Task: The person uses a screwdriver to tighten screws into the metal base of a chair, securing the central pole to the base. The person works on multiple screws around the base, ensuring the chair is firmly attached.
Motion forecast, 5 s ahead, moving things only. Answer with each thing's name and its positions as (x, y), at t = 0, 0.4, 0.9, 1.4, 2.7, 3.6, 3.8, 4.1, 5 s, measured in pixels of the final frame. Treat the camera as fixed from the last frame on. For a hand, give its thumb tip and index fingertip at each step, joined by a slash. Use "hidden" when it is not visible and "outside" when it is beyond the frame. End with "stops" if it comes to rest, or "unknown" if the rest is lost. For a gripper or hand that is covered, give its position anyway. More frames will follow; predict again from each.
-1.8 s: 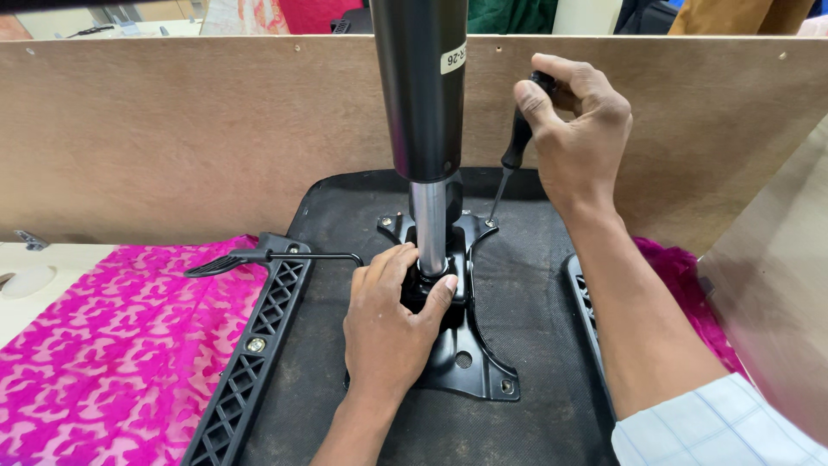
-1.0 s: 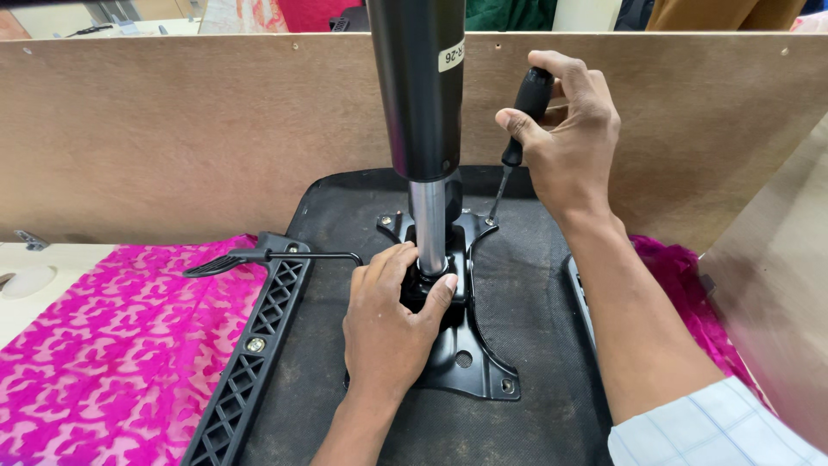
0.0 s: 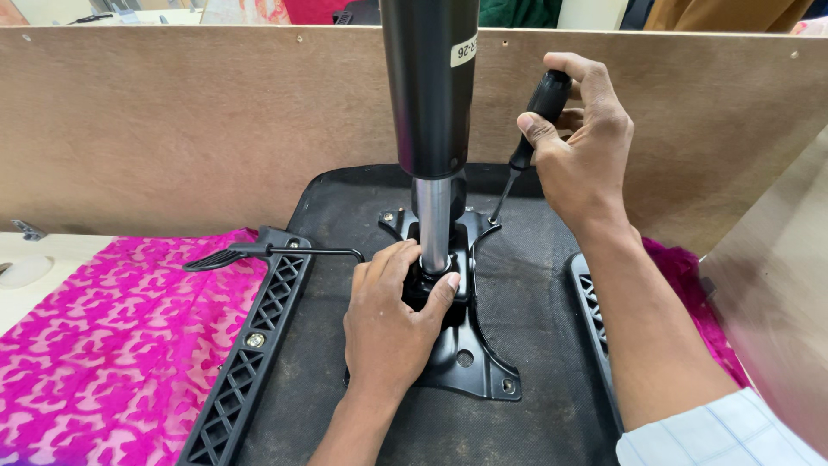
right hand: (520, 112)/(545, 64) (520, 113)/(543, 65) (522, 93)/(549, 68) (530, 91)/(549, 60) (540, 87)/(553, 53) (518, 97)/(544, 68) (530, 86)/(547, 57) (525, 79)/(545, 72) (528, 86)/(541, 56)

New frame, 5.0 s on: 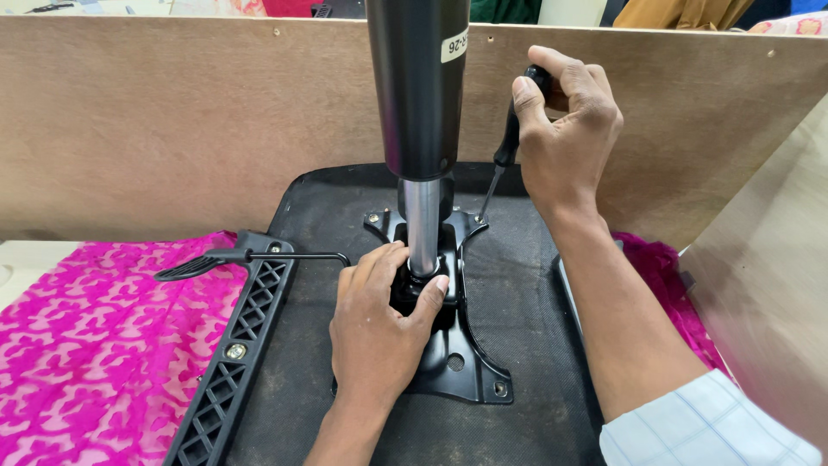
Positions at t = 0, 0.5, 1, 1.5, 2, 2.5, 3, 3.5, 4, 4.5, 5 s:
right hand: (519, 80)/(531, 51) (501, 81)/(524, 55) (491, 84)/(518, 57) (494, 79)/(523, 60) (505, 79)/(523, 55) (519, 77)/(530, 44) (528, 82)/(533, 52) (528, 86)/(537, 58) (530, 76)/(534, 50) (518, 71)/(532, 43) (519, 78)/(531, 47)

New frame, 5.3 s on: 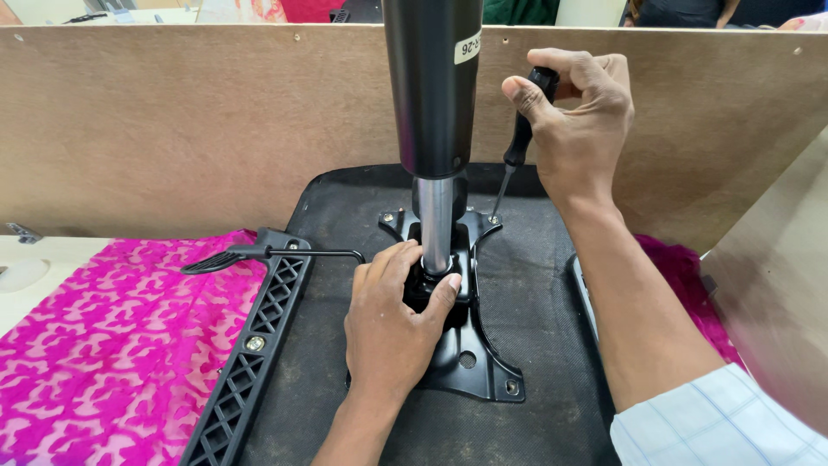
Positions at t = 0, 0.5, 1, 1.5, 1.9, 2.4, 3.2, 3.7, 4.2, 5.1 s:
black-handled screwdriver: (519, 142) (524, 142) (527, 142) (531, 144) (533, 145) (536, 144) (533, 146) (535, 147) (525, 141) (523, 141)
right hand: (505, 86)/(533, 59) (517, 75)/(542, 57) (540, 79)/(548, 65) (508, 90)/(558, 63) (512, 87)/(563, 64) (521, 90)/(571, 64) (523, 94)/(574, 64) (534, 92)/(574, 64) (518, 99)/(550, 54) (510, 90)/(539, 61)

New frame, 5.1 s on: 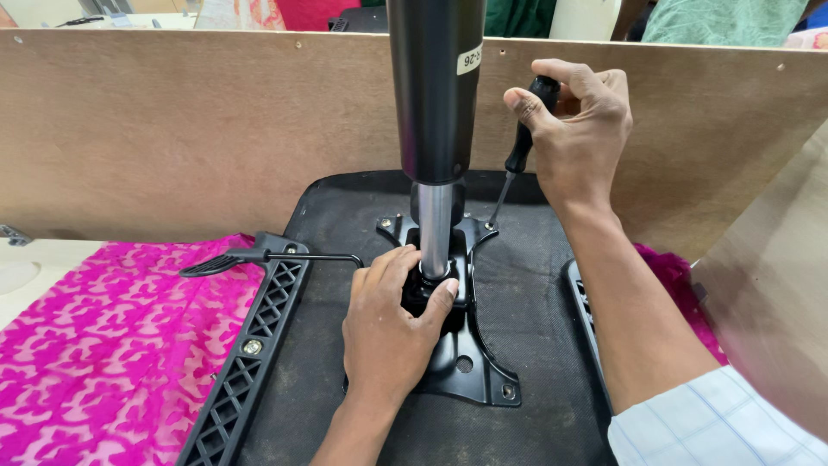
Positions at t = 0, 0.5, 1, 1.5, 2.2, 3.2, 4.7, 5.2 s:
black-handled screwdriver: (521, 149) (520, 149) (523, 150) (527, 151) (526, 153) (519, 148) (589, 188) (586, 191)
left hand: (454, 286)/(422, 258) (456, 286)/(420, 257) (458, 286)/(423, 257) (459, 286)/(425, 257) (460, 286)/(426, 256) (455, 286)/(421, 254) (509, 216)/(502, 205) (509, 212)/(497, 211)
right hand: (510, 99)/(538, 71) (507, 90)/(538, 61) (539, 99)/(546, 73) (543, 88)/(552, 65) (513, 88)/(540, 69) (542, 99)/(547, 70) (608, 154)/(659, 153) (605, 164)/(651, 163)

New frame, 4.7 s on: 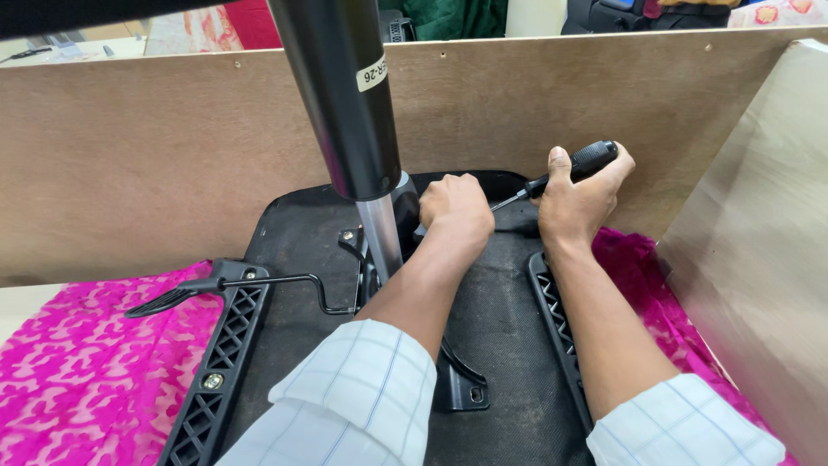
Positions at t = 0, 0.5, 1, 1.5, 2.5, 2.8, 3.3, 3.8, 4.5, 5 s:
left hand: (470, 217)/(463, 206) (471, 213)/(460, 213) (472, 215)/(459, 213) (453, 218)/(452, 215) (469, 216)/(463, 211) (471, 206)/(468, 202) (464, 233)/(457, 232) (468, 220)/(466, 222) (467, 225)/(455, 227) (462, 232)/(463, 232)
right hand: (556, 149)/(605, 143) (555, 158)/(600, 153) (557, 155)/(602, 150) (553, 151)/(600, 146) (541, 153)/(608, 134) (544, 155)/(607, 139) (542, 160)/(605, 137) stops

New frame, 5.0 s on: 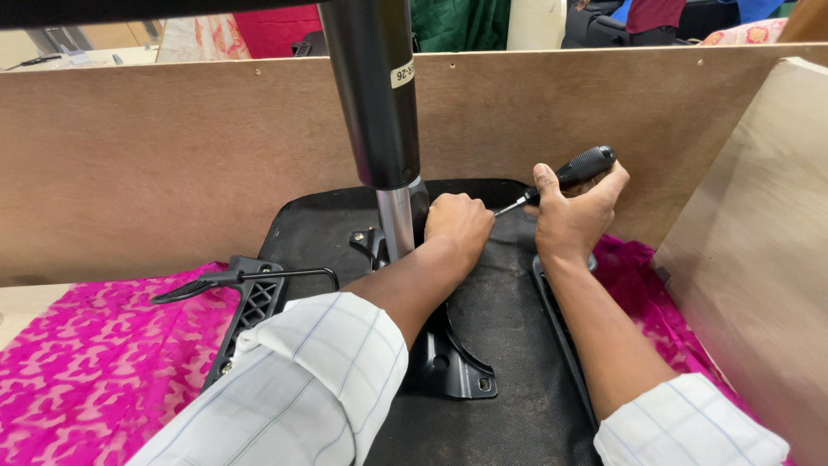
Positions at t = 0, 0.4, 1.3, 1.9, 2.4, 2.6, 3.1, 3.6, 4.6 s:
black-handled screwdriver: (538, 190) (543, 217) (495, 276) (489, 274) (484, 270) (483, 270) (491, 270) (496, 282) (491, 287)
left hand: (467, 234)/(467, 234) (474, 218)/(473, 210) (457, 208)/(455, 196) (455, 207)/(455, 206) (455, 209)/(456, 200) (463, 198)/(460, 190) (455, 220)/(454, 208) (457, 216)/(441, 209) (457, 232)/(447, 230)
right hand: (541, 167)/(597, 153) (560, 202)/(577, 199) (501, 300)/(505, 260) (490, 289)/(496, 267) (483, 281)/(492, 268) (482, 282)/(493, 266) (487, 283)/(498, 265) (499, 301)/(502, 289) (484, 303)/(500, 274)

